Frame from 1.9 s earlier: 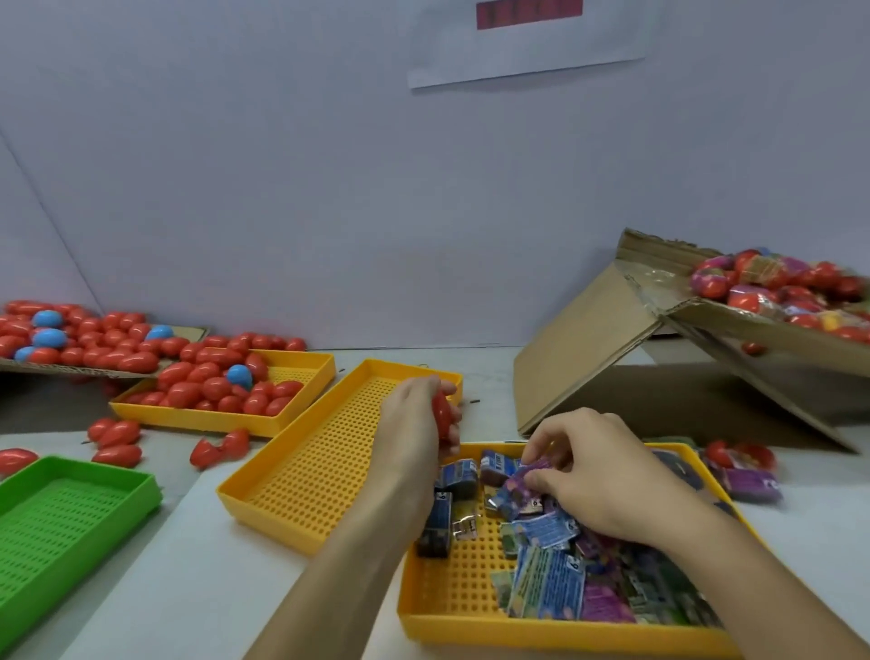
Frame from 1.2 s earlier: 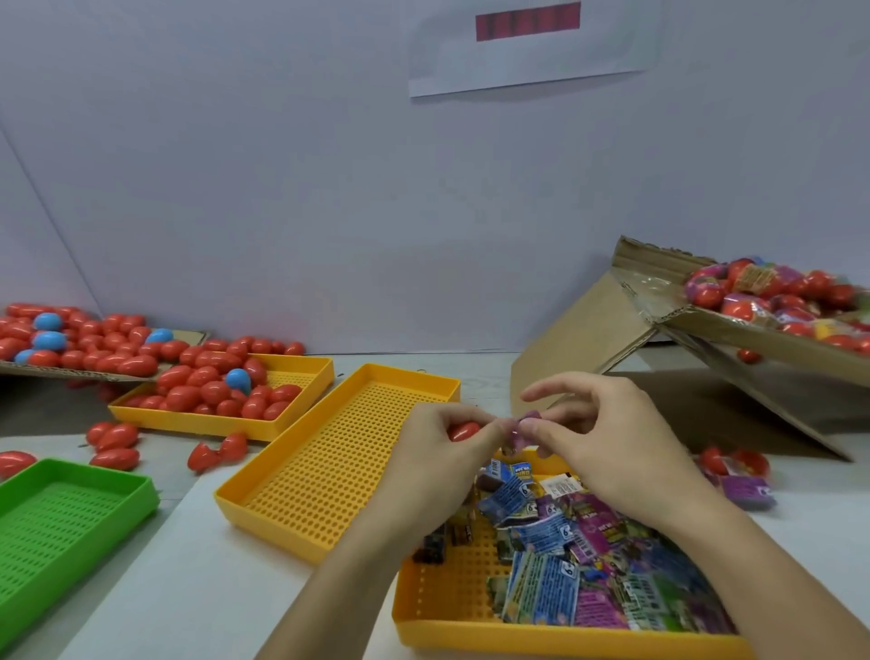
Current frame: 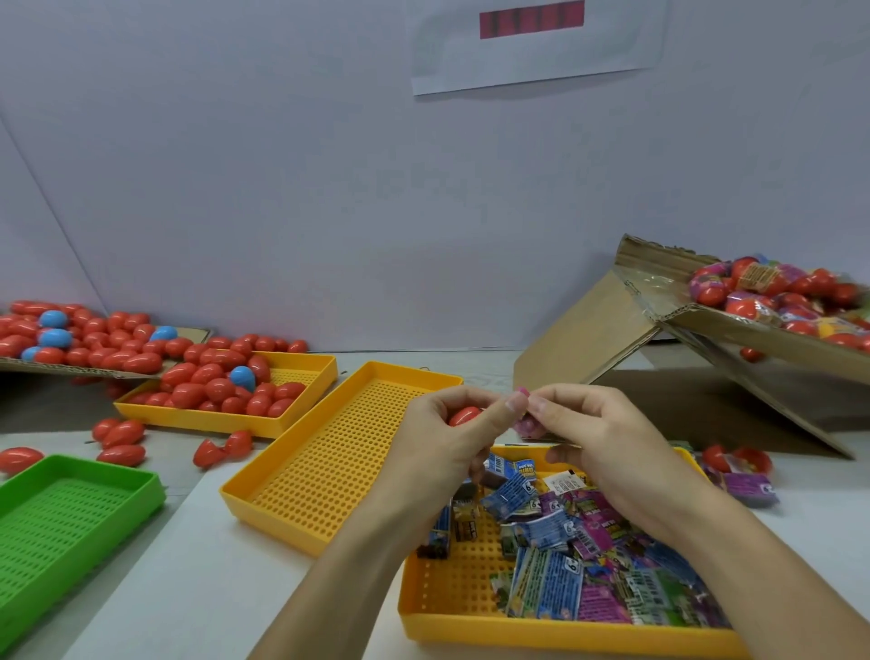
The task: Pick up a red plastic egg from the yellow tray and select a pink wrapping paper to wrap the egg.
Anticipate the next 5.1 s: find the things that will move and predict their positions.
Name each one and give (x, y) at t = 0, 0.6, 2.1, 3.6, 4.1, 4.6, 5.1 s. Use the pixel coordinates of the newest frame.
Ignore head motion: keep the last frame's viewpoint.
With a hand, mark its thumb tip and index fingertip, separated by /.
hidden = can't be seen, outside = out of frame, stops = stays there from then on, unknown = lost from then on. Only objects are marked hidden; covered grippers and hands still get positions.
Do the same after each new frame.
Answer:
red plastic egg: (465, 418) (458, 413) (482, 422) (491, 401) (502, 415) stops
pink wrapper sleeve: (527, 419) (516, 402) (535, 397) (518, 391) (531, 411) (532, 408) (525, 412)
left hand: (531, 404)/(521, 423) (509, 388)/(514, 395) (501, 427)/(509, 405) (514, 397)/(496, 377) (533, 428)/(509, 378) (541, 430)/(513, 393) (538, 440)/(510, 405)
right hand: (522, 397)/(501, 418) (525, 402)/(501, 420) (544, 382)/(536, 381) (522, 405)/(513, 383) (534, 383)/(516, 396) (534, 393)/(520, 386) (529, 397)/(514, 395)

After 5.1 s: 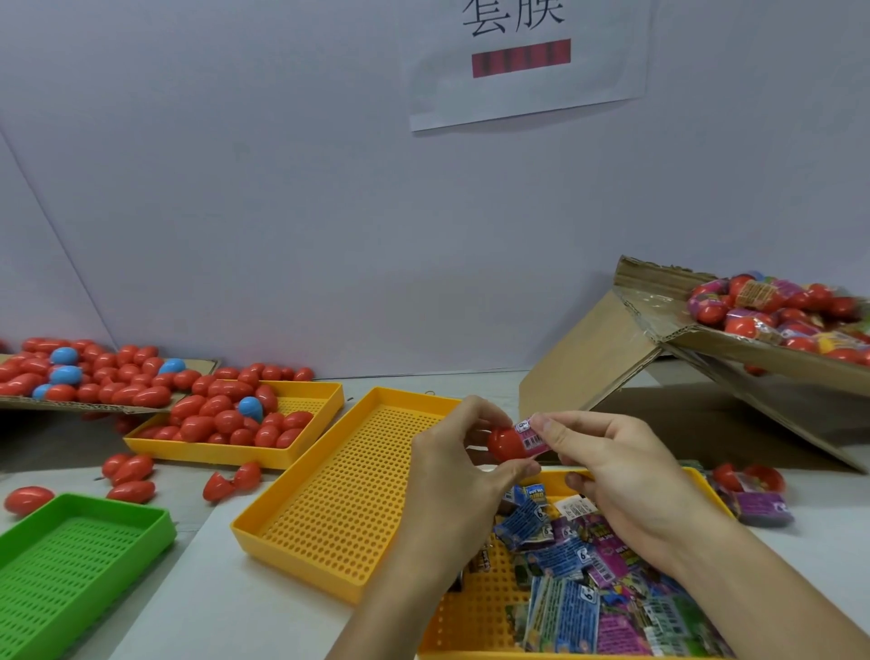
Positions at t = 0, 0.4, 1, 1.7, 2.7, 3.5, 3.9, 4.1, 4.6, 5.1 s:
red plastic egg: (511, 444) (508, 440) (487, 426) (507, 424) (510, 436) (507, 438) (511, 432) (508, 433) (513, 431) (524, 426)
pink wrapper sleeve: (533, 438) (527, 436) (505, 411) (516, 411) (512, 417) (510, 420) (515, 417) (512, 418) (516, 415) (524, 412)
left hand: (547, 466)/(518, 432) (544, 458)/(527, 420) (524, 427)/(503, 405) (514, 407)/(515, 409) (506, 410)/(525, 413) (488, 404)/(512, 406) (495, 405)/(507, 412) (495, 408)/(507, 413) (498, 411)/(506, 411) (519, 410)/(512, 412)
right hand: (536, 423)/(521, 420) (534, 419)/(520, 418) (507, 440)/(508, 398) (498, 447)/(512, 397) (489, 460)/(494, 396) (490, 468)/(497, 393) (498, 465)/(496, 397) (495, 464)/(495, 398) (491, 457)/(501, 397) (500, 448)/(508, 390)

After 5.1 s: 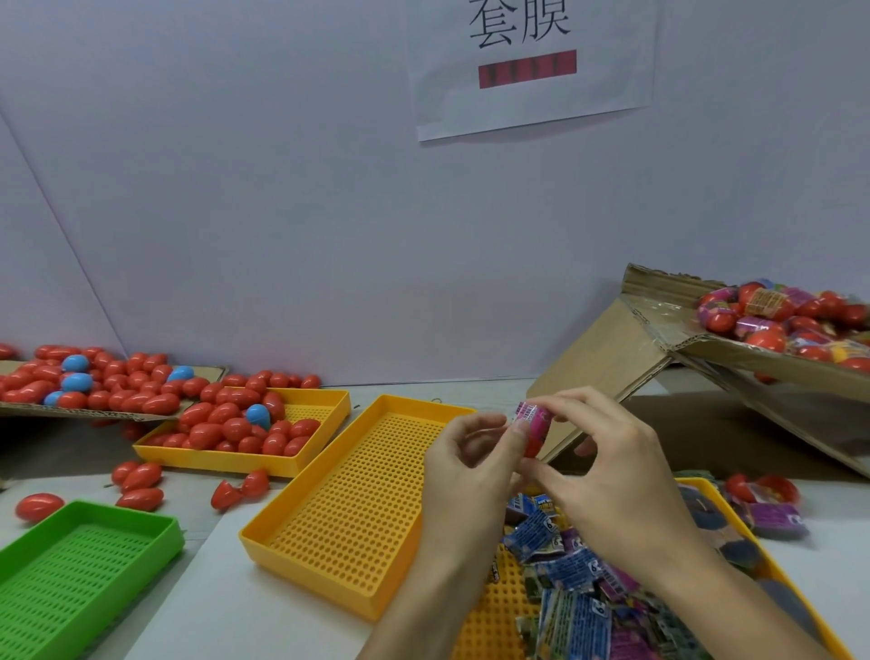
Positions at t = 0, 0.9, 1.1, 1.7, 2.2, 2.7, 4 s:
red plastic egg: (533, 435) (523, 453) (523, 453) (519, 453) (512, 437) (513, 440) (527, 453)
pink wrapper sleeve: (533, 422) (544, 443) (541, 445) (531, 445) (523, 423) (511, 429) (527, 460)
left hand: (528, 420)/(521, 421) (557, 461)/(539, 434) (560, 466)/(542, 437) (555, 451)/(547, 435) (538, 428)/(524, 422) (534, 421)/(536, 421) (517, 422)/(549, 460)
right hand: (509, 457)/(517, 399) (546, 428)/(540, 433) (545, 428)/(539, 436) (540, 434)/(534, 434) (505, 474)/(521, 406) (505, 475)/(511, 420) (510, 481)/(504, 440)

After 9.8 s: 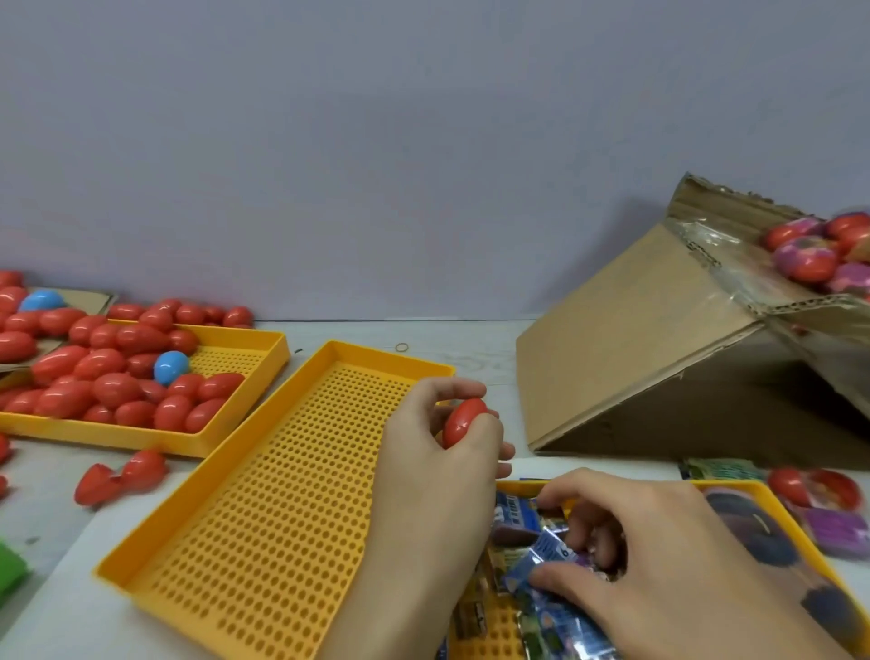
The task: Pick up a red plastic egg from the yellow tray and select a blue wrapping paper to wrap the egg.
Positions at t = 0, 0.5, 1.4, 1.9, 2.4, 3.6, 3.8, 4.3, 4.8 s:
red plastic egg: (465, 423) (484, 445) (496, 468) (495, 462) (524, 481) (512, 469) (520, 478) (514, 487) (497, 486)
blue wrapper sleeve: (542, 561) (555, 494) (584, 454) (599, 455) (596, 444) (604, 448) (604, 460) (598, 463) (584, 494)
left hand: (486, 409)/(496, 383) (531, 441)/(548, 426) (591, 439)/(588, 459) (569, 435)/(587, 438) (639, 492)/(605, 431) (628, 419)/(605, 433) (613, 473)/(609, 449) (604, 468)/(599, 493) (583, 460)/(568, 504)
right hand: (501, 575)/(520, 522) (561, 474)/(564, 431) (578, 468)/(589, 387) (597, 460)/(612, 395) (595, 447)/(611, 392) (605, 477)/(577, 411) (589, 491)/(560, 424) (587, 459)/(582, 423) (567, 501)/(558, 407)

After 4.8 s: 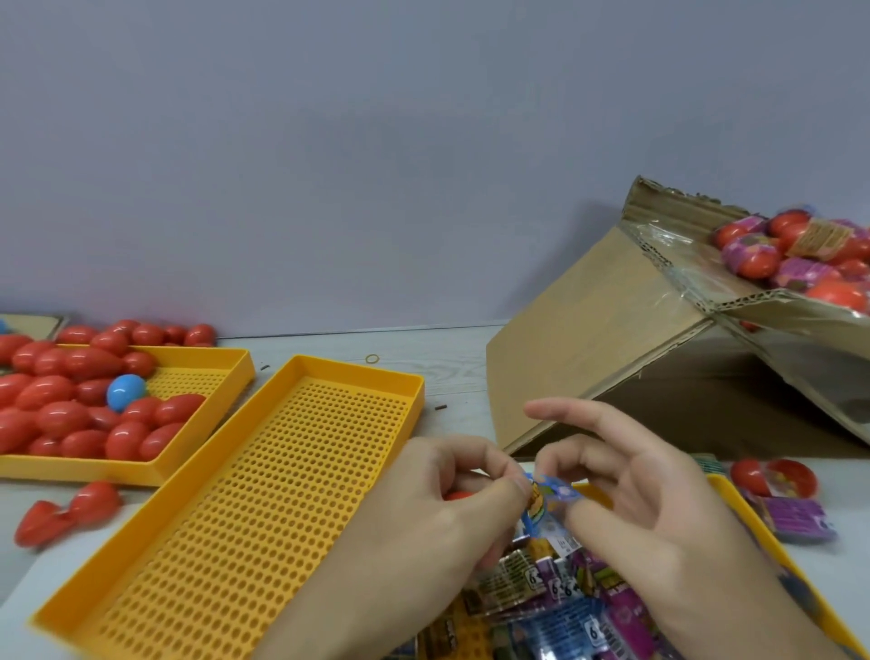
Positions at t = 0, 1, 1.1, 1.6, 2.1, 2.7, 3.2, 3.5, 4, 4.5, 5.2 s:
red plastic egg: (459, 497) (457, 487) (454, 482) (452, 471) (466, 482) (489, 447) (517, 431) (524, 441) (516, 443) (504, 441) (520, 452)
blue wrapper sleeve: (546, 499) (551, 468) (546, 464) (531, 453) (545, 465) (585, 428) (575, 423) (567, 425) (556, 431) (539, 426) (551, 436)
left hand: (545, 465)/(531, 511) (534, 433)/(526, 437) (521, 434)/(526, 448) (521, 429)/(540, 438) (542, 438)/(551, 448) (509, 459)/(516, 418) (527, 418)/(546, 405) (526, 427)/(530, 424) (550, 436)/(543, 425) (558, 458)/(527, 422) (589, 499)/(538, 429)
right hand: (533, 507)/(517, 413) (620, 519)/(538, 405) (585, 513)/(534, 407) (577, 458)/(522, 427) (583, 454)/(525, 458) (612, 426)/(575, 399) (603, 450)/(570, 396) (566, 442)/(556, 433) (556, 463)/(559, 402) (567, 462)/(564, 406) (576, 466)/(552, 408)

